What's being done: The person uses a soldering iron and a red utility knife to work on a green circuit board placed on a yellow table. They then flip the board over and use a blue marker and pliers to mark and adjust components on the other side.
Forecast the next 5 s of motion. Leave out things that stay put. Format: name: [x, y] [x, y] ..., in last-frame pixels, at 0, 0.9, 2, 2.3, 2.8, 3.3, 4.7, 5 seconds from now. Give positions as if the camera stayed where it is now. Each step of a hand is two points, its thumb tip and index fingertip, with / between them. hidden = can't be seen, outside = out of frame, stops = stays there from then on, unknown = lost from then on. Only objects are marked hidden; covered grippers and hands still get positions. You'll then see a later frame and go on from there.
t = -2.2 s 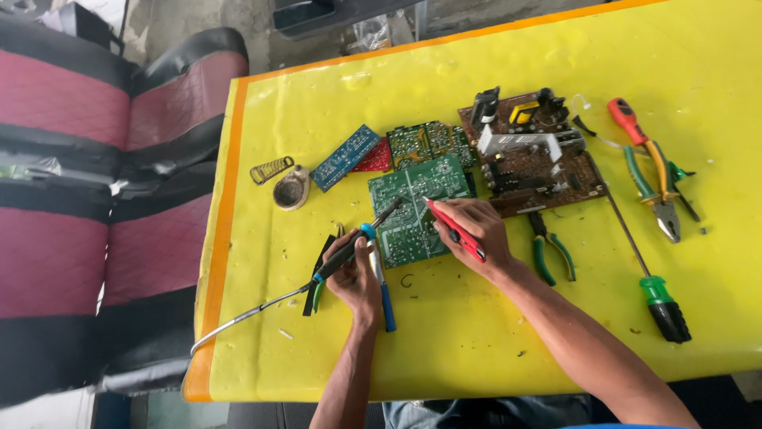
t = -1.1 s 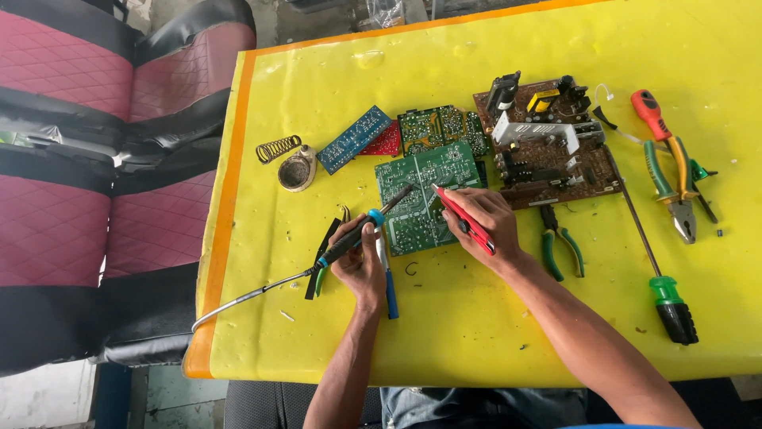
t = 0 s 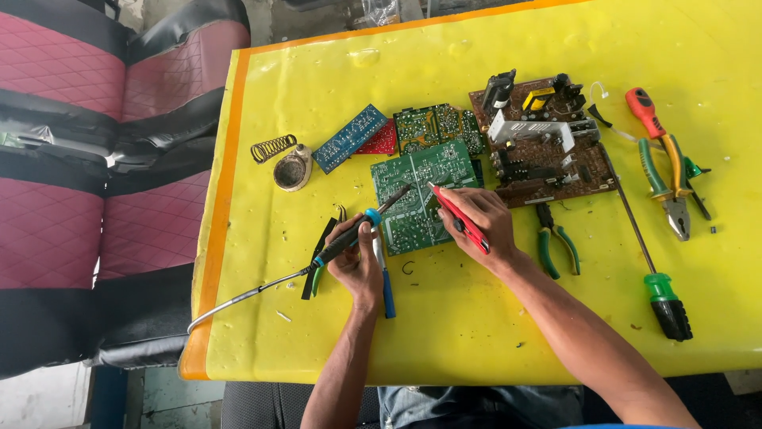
red utility knife: [461, 218] [466, 213] [465, 207] [466, 206] [469, 206] [466, 209] [468, 205] [463, 208]
right hand: [443, 210]/[441, 194] [446, 204]/[448, 187] [444, 200]/[445, 181] [445, 199]/[446, 181] [447, 198]/[450, 179] [448, 202]/[448, 185] [447, 196]/[448, 177] [442, 201]/[444, 183]

